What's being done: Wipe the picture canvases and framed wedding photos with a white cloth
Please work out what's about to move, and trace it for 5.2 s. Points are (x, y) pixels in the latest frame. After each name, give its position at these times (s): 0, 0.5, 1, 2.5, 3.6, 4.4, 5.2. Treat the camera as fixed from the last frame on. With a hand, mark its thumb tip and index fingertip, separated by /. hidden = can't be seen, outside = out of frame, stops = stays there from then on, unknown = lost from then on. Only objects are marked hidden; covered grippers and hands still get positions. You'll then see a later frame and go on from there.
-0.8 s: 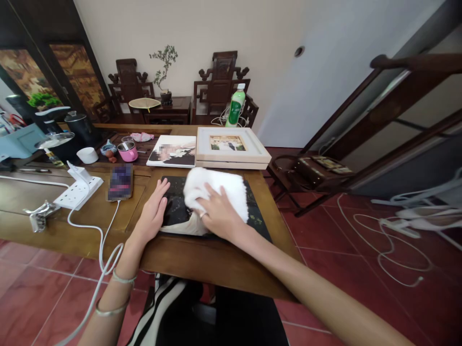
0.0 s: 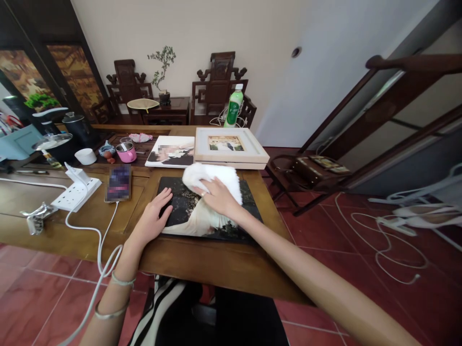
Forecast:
white fluffy cloth: (212, 182) (206, 179) (249, 204) (244, 188) (241, 178) (233, 192) (226, 212)
right hand: (201, 190)/(196, 187) (191, 186)/(186, 183) (242, 228)/(239, 231) (237, 204)/(232, 204) (228, 189)/(223, 189) (224, 211)/(218, 210) (223, 238)/(212, 235)

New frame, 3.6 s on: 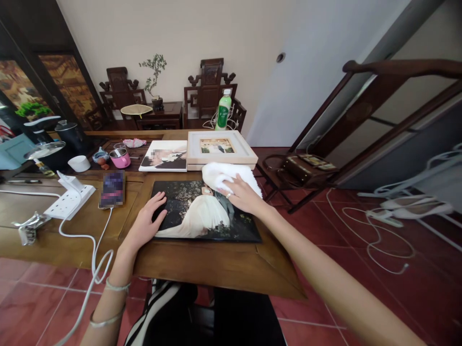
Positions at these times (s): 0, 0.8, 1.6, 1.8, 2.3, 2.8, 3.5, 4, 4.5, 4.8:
white fluffy cloth: (231, 180) (224, 193) (218, 213) (217, 181) (215, 226) (209, 184) (205, 206) (201, 204) (213, 198) (210, 188)
right hand: (219, 191)/(215, 191) (216, 212)/(210, 211) (216, 239)/(206, 236) (205, 194)/(201, 192) (210, 258)/(198, 256) (196, 200)/(192, 196) (199, 232)/(190, 229) (189, 230)/(182, 226) (206, 217)/(198, 214) (193, 201)/(190, 196)

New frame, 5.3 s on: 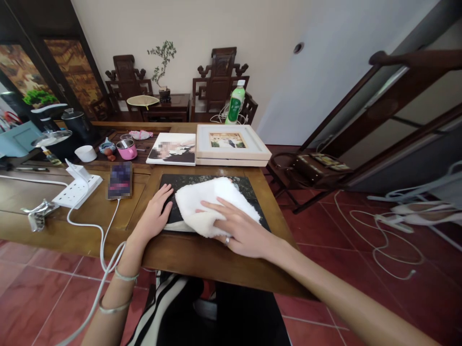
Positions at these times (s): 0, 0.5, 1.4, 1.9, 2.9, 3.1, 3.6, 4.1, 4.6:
white fluffy cloth: (215, 204) (214, 193) (229, 193) (229, 194) (228, 192) (224, 188) (222, 196) (238, 206) (245, 178)
right hand: (217, 233)/(204, 230) (205, 217)/(198, 214) (220, 213)/(214, 212) (220, 214)/(218, 216) (219, 211)/(212, 210) (212, 208)/(204, 205) (220, 218)/(211, 215) (232, 231)/(228, 234) (235, 195)/(232, 195)

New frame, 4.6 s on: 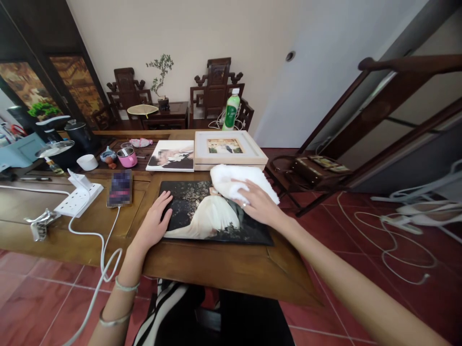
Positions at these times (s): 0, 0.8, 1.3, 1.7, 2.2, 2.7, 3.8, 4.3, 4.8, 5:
white fluffy cloth: (243, 184) (240, 196) (247, 213) (237, 210) (231, 200) (222, 191) (219, 181) (218, 231) (214, 184) (216, 182)
right hand: (233, 201)/(231, 200) (234, 215)/(233, 217) (240, 238)/(239, 243) (234, 236)/(231, 239) (222, 221)/(215, 220) (213, 210)/(207, 207) (206, 194)/(203, 190) (215, 259)/(205, 256) (204, 202)/(201, 197) (204, 196)/(201, 192)

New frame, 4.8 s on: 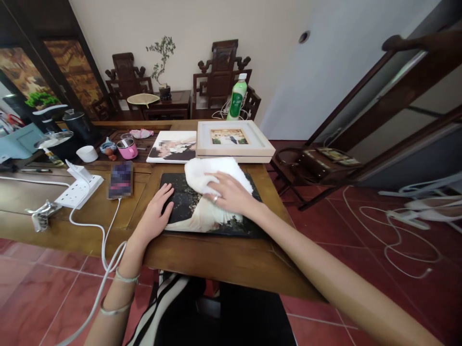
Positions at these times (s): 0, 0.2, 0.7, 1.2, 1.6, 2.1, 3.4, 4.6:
white fluffy cloth: (217, 176) (219, 174) (222, 216) (231, 173) (224, 217) (217, 179) (222, 198) (213, 217)
right hand: (205, 194)/(202, 189) (206, 189)/(203, 185) (211, 245)/(200, 238) (215, 184)/(213, 183) (204, 243)/(200, 235) (206, 198)/(196, 189) (208, 226)/(198, 214) (209, 253)/(191, 241)

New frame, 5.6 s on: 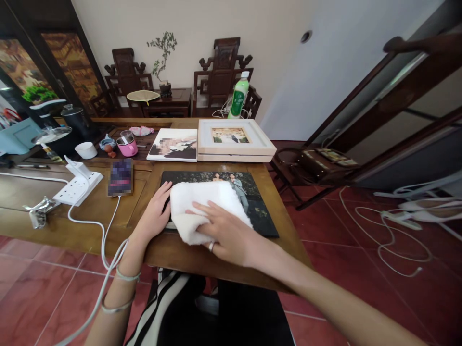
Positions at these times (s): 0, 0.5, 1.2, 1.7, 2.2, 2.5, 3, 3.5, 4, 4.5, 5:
white fluffy cloth: (207, 210) (227, 185) (232, 181) (217, 210) (218, 201) (211, 216) (233, 185) (218, 213) (221, 193) (222, 198) (215, 211)
right hand: (209, 242)/(189, 232) (219, 207)/(208, 199) (229, 204)/(219, 202) (219, 244)/(204, 242) (229, 234)/(206, 230) (227, 251)/(200, 246) (231, 209)/(218, 207) (229, 249)/(204, 244) (225, 219)/(206, 215) (224, 229)/(202, 221) (225, 245)/(202, 240)

